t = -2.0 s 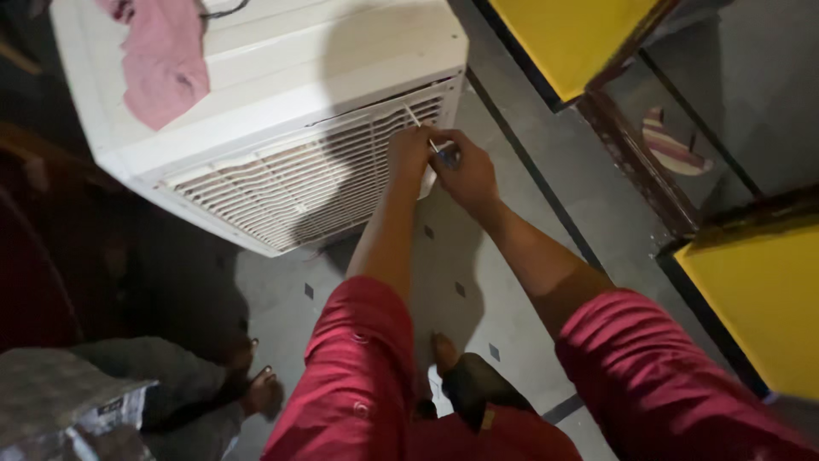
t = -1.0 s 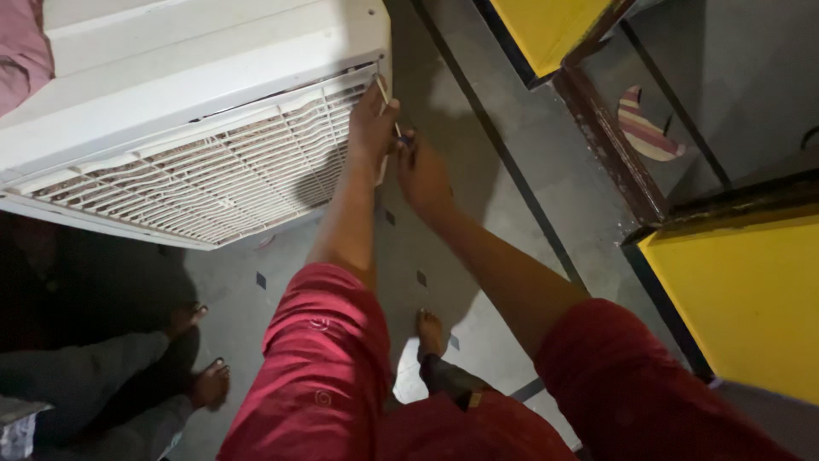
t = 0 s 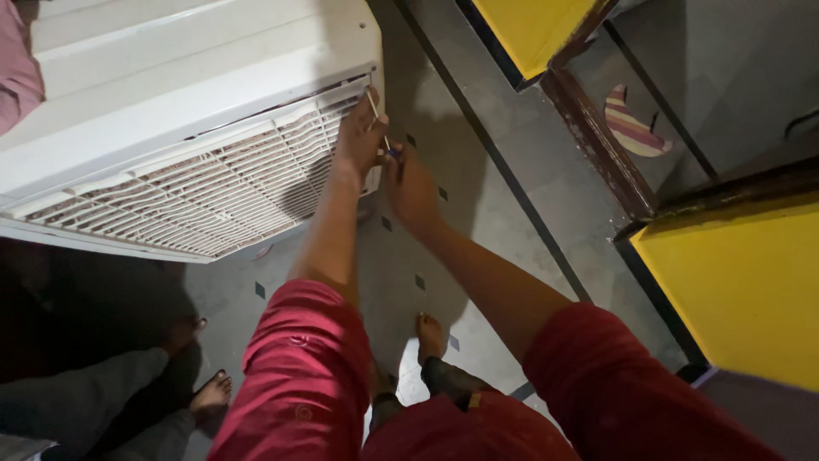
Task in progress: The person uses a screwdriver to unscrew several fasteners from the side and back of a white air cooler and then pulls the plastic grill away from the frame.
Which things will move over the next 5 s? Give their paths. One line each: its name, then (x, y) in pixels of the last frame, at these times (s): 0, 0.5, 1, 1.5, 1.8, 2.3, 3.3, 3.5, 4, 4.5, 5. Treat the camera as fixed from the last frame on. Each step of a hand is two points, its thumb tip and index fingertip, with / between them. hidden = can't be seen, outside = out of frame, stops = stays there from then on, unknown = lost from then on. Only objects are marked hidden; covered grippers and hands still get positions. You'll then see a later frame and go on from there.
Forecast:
left hand: (385, 120)/(373, 89) (382, 117)/(371, 88) (383, 100)/(390, 109) (384, 100)/(390, 98) (391, 112)/(396, 107) (385, 105)/(384, 89) (387, 104)/(391, 104) (383, 105)/(383, 97) (378, 100)/(382, 94) (380, 105)/(387, 106) (378, 100)/(384, 96)
right hand: (389, 158)/(390, 143) (387, 156)/(391, 149) (388, 147)/(378, 153) (379, 130)/(367, 143) (384, 140)/(369, 148) (386, 137)/(378, 149) (383, 143)/(379, 137) (394, 146)/(388, 139) (391, 146)/(387, 134) (381, 141)/(385, 132) (380, 137)/(372, 139)

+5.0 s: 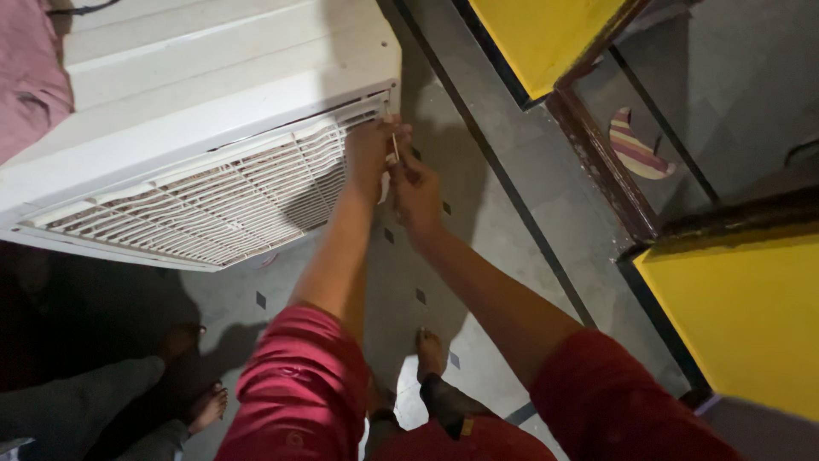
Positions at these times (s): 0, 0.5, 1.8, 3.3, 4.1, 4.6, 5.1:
blue-handled screwdriver: (397, 156) (402, 149) (404, 152) (391, 188) (389, 182) (388, 178) (386, 190)
left hand: (394, 125)/(399, 121) (398, 127)/(405, 123) (388, 121)/(397, 115) (372, 126)/(383, 100) (365, 162)/(384, 144) stops
right hand: (394, 161)/(386, 162) (401, 166)/(397, 146) (400, 169)/(398, 144) (392, 199)/(394, 181) (390, 194)/(388, 177) (393, 189)/(392, 176) (393, 200)/(387, 188)

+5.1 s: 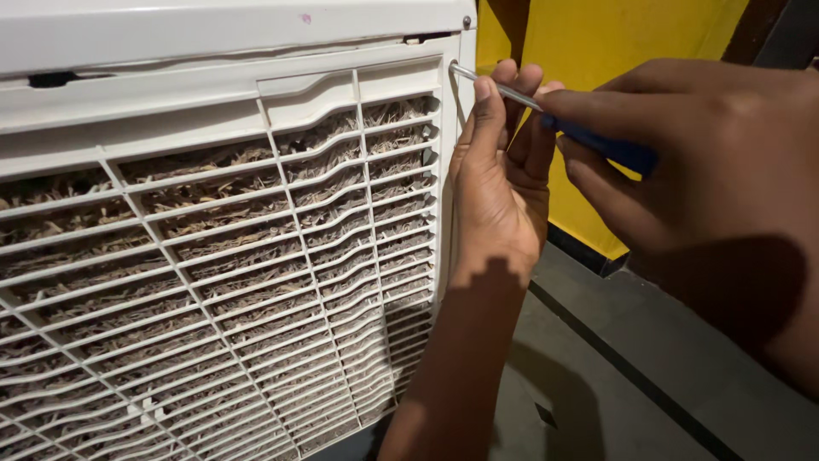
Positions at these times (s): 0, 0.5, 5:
blue-handled screwdriver: (548, 118) (551, 129) (559, 77)
left hand: (478, 90)/(509, 73) (480, 97)/(512, 77) (472, 63)/outside
right hand: (567, 155)/(555, 100) (570, 161)/(556, 111) (648, 111)/(590, 57)

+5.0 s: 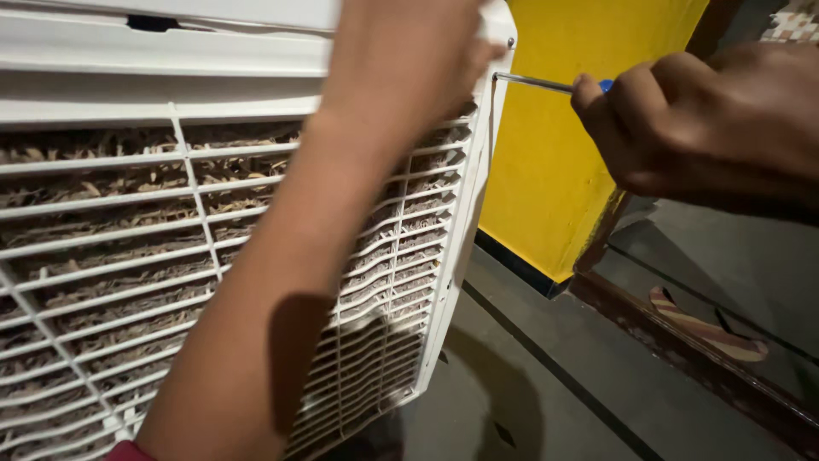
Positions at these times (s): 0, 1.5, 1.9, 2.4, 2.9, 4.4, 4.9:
blue-handled screwdriver: (569, 88) (577, 68) (591, 77) (595, 76) (576, 67) (574, 62) (577, 51)
left hand: (518, 68)/(523, 17) (455, 63)/outside (461, 81)/outside (462, 76)/(477, 5) (459, 70)/(479, 14) (426, 52)/(421, 34) (433, 40)/(430, 18)
right hand: (630, 119)/(594, 76) (682, 82)/(598, 61) (613, 76)/(613, 63) (626, 105)/(615, 71) (635, 91)/(619, 45) (601, 88)/(583, 61) (631, 99)/(632, 65)

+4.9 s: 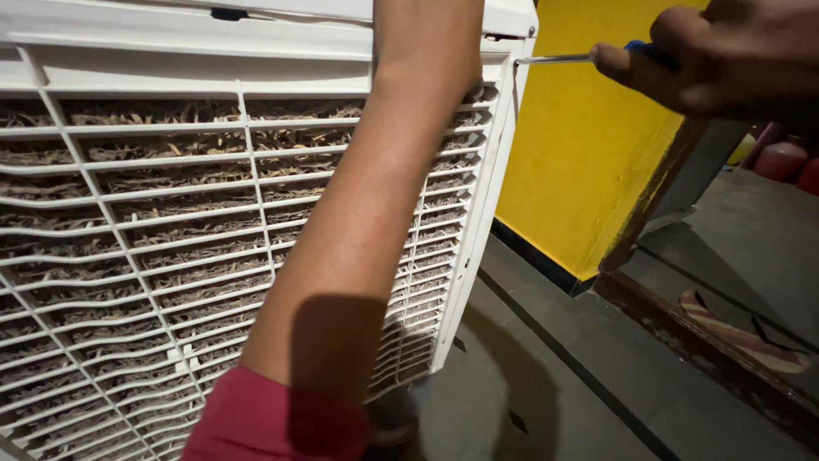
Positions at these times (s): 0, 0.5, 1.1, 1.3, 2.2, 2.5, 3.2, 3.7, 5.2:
blue-handled screwdriver: (601, 55) (589, 255) (490, 436) (474, 441) outside (167, 333) (335, 257) (368, 250) outside
left hand: (460, 47)/(458, 27) (488, 163)/(466, 148) (432, 438)/(425, 427) (428, 427)/(423, 419) outside outside outside outside (184, 100)/outside
right hand: (655, 101)/(657, 68) (592, 276)/(591, 266) (500, 446)/(496, 441) (482, 455)/(476, 448) outside (144, 356)/(170, 308) (319, 270)/(334, 253) (336, 233)/(347, 232) (297, 49)/outside

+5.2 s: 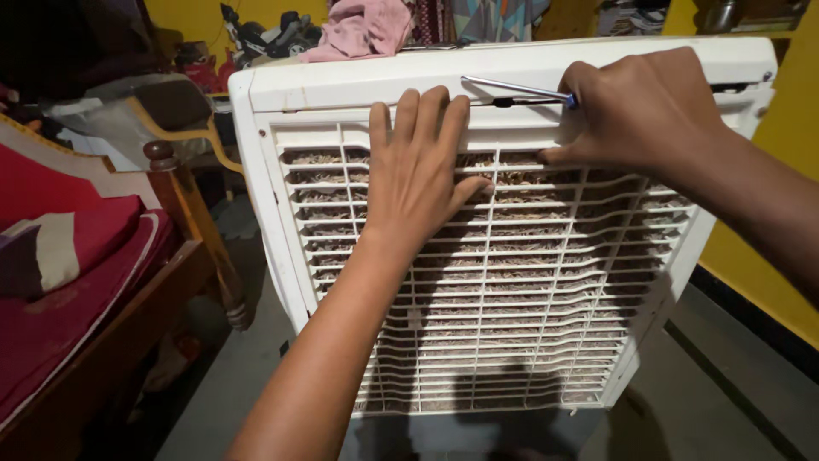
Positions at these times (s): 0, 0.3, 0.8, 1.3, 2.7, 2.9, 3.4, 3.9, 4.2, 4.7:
blue-handled screwdriver: (544, 95) (545, 107) (519, 117) (523, 109) (391, 338) (367, 316) (283, 233) (280, 226) (275, 218) (276, 232)
white plastic cooler grill: (489, 262) (484, 265) (480, 262) (481, 261) (452, 249) stops
left hand: (485, 183)/(456, 90) (486, 178)/(453, 109) (467, 173)/(442, 113) (468, 157)/(442, 112) (272, 254)/(285, 254) (291, 230)/(329, 234) (257, 178)/(303, 190) (276, 183)/(306, 188) (257, 177)/(310, 185) (257, 182)/(302, 187)
right hand: (549, 148)/(572, 90) (557, 165)/(585, 111) (512, 184)/(535, 124) (504, 165)/(539, 133) (434, 350)/(437, 334) (379, 334)/(386, 305) (282, 253)/(288, 213) (284, 251)/(279, 203) (275, 250)/(280, 208) (260, 237)/(287, 230)

